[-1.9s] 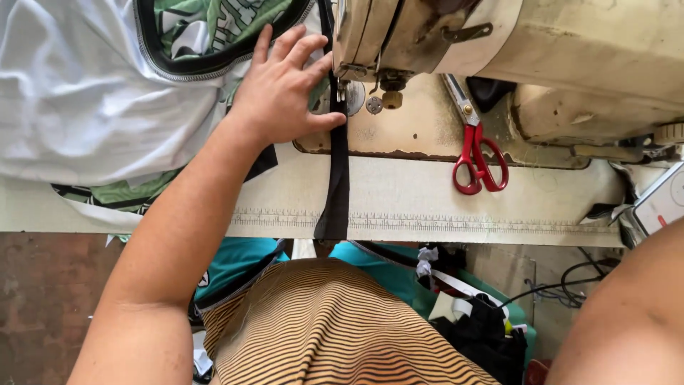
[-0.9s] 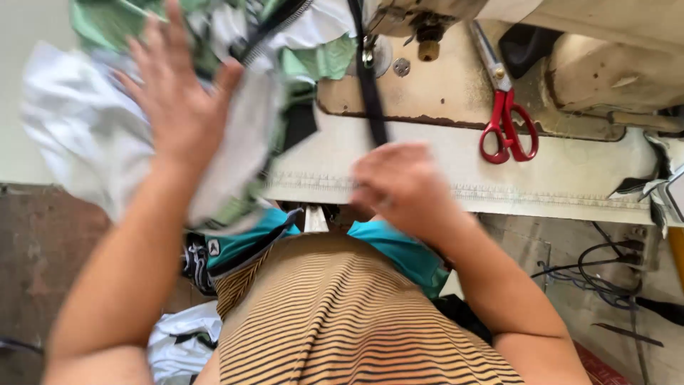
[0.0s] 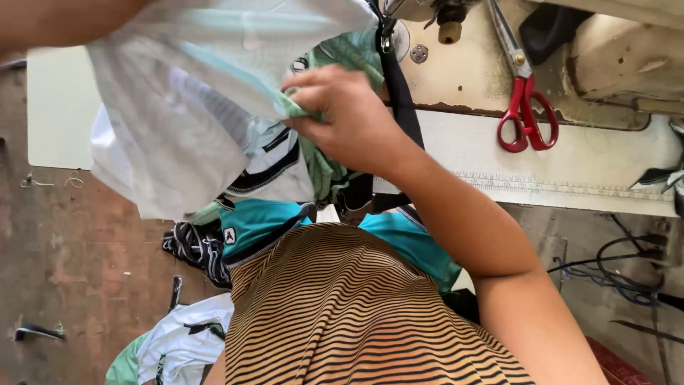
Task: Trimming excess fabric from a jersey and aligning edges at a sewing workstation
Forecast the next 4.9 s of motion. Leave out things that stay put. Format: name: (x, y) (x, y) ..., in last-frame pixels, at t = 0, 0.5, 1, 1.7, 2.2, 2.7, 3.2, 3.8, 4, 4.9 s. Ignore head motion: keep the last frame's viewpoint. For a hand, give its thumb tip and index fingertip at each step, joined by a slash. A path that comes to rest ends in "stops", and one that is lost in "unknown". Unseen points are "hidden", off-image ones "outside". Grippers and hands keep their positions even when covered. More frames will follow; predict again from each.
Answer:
white and green jersey: (224, 96) (236, 99) (255, 102) (231, 96) (239, 98) (251, 84) (246, 95) (250, 88) (254, 74) (263, 81)
black fabric strip: (404, 112) (404, 112) (404, 112) (404, 112) (404, 112) (468, 109) (373, 126) (450, 102) (455, 102) (448, 102)
right hand: (292, 127)/(282, 93) (459, 151)/(449, 135) (368, 160)/(379, 143) (338, 208)/(336, 192) (367, 206)/(369, 188) (489, 104)/(489, 112) (386, 106)/(386, 86) (470, 64)/(474, 62) (472, 64)/(477, 62) (469, 61)/(472, 60)

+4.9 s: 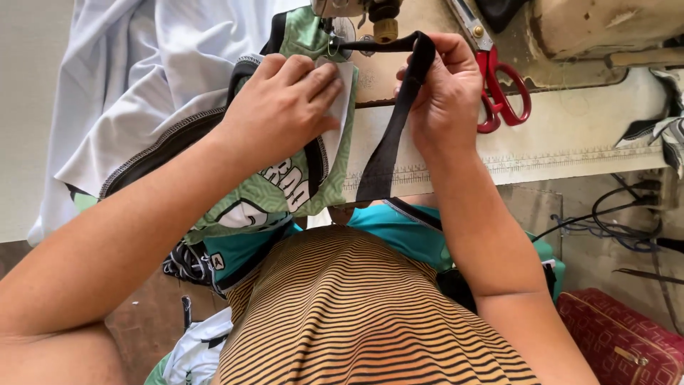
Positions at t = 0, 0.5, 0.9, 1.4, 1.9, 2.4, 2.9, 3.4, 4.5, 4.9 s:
white and green jersey: (192, 118) (195, 120) (176, 115) (180, 106) (186, 110) (186, 114) (186, 123) (159, 154) (181, 139) (178, 146)
black fabric strip: (404, 98) (402, 102) (392, 89) (330, 116) (330, 123) (328, 130) (333, 129) (331, 137) (391, 106) (327, 142)
left hand: (339, 123)/(339, 77) (353, 127)/(353, 73) (335, 125)/(326, 61) (324, 111)/(316, 57) (313, 107)/(308, 70) (313, 100)/(312, 56) (319, 103)/(319, 56) (314, 146)/(279, 80) (321, 131)/(314, 133) (326, 116)/(317, 111)
right hand: (422, 44)/(426, 42) (417, 47)/(420, 44) (399, 48)/(402, 46) (341, 112)/(333, 107) (337, 117)/(327, 113) (334, 123)/(326, 119) (597, 68)/(612, 59) (352, 193)/(352, 188) (398, 73)/(402, 62) (332, 146)/(326, 143)

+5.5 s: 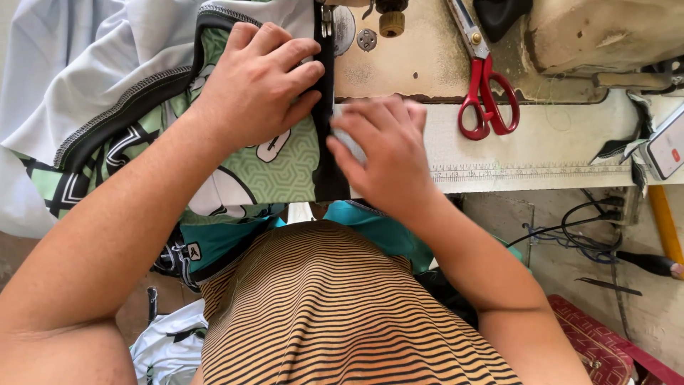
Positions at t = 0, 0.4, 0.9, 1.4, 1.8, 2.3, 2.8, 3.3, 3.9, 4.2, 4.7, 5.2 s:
white and green jersey: (166, 107) (163, 116) (161, 116) (174, 106) (190, 97) (172, 107) (172, 104) (169, 108) (177, 99) stops
black fabric strip: (325, 123) (333, 127) (318, 126) (319, 123) (322, 120) (323, 119) (318, 115) (316, 117) (319, 117) (305, 118) (310, 118) (316, 112)
left hand: (317, 92)/(313, 70) (316, 91)/(320, 71) (312, 85)/(320, 88) (307, 99)/(325, 87) (319, 88)/(324, 82) (311, 90)/(327, 81) (316, 81)/(323, 75) (310, 85)/(325, 78) (320, 73)/(324, 69) (290, 78)/(312, 62) (303, 88)/(326, 77) (302, 71)/(321, 58)
right hand: (328, 146)/(331, 134) (334, 188)/(338, 187) (327, 131)/(331, 135) (327, 122)/(329, 116) (346, 127)/(334, 116) (349, 118)/(334, 107) (323, 110)/(335, 107) (326, 111)/(326, 109) (338, 90)/(339, 89) (360, 72)/(351, 74) (324, 96)/(332, 95) (332, 76)/(332, 77)

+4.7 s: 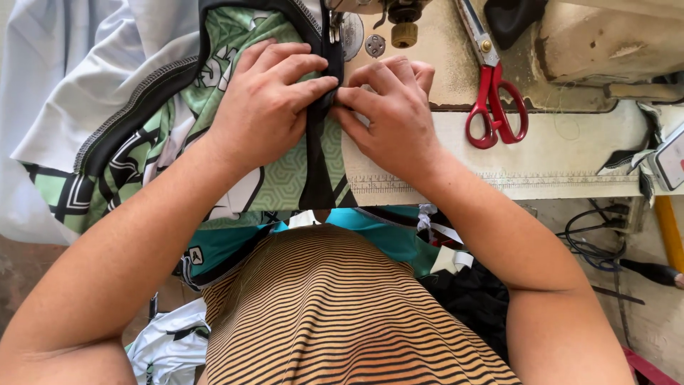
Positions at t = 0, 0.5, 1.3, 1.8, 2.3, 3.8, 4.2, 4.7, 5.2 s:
white and green jersey: (176, 107) (180, 108) (177, 108) (181, 107) (180, 105) (177, 126) (176, 115) (172, 115) (175, 124)
black fabric strip: (316, 123) (322, 117) (325, 124) (324, 123) (313, 127) (336, 128) (330, 122) (332, 129) (336, 163)
left hand: (310, 92)/(333, 81) (309, 75)/(329, 63) (324, 77)/(330, 72) (318, 92)/(333, 85) (291, 89)/(318, 64) (336, 169)/(323, 103) (326, 158)/(325, 96) (307, 119)/(308, 94) (325, 140)/(299, 81)
right hand: (331, 101)/(339, 101) (339, 80)/(339, 82) (352, 75)/(345, 76) (364, 71)/(340, 71) (322, 178)/(329, 163) (344, 141)/(334, 139) (335, 127)/(329, 128) (333, 213)/(337, 206) (354, 307)/(360, 297)

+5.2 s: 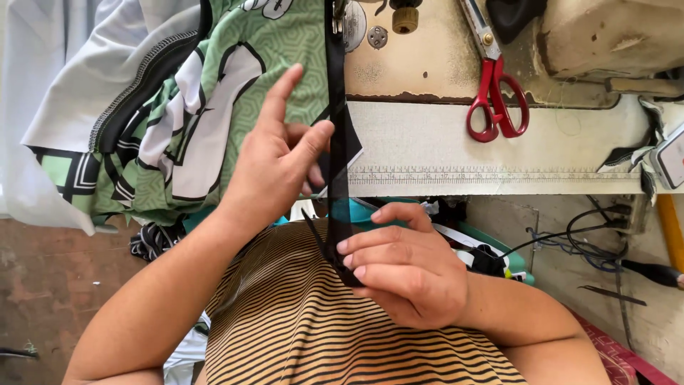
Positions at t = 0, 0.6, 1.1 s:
black fabric strip: (338, 144) (386, 107) (334, 119)
left hand: (327, 126)/(304, 69) (346, 149)/(315, 86) (332, 158)/(327, 97)
right hand: (353, 286)/(359, 275) (388, 92)/(381, 83) (337, 132)/(330, 131)

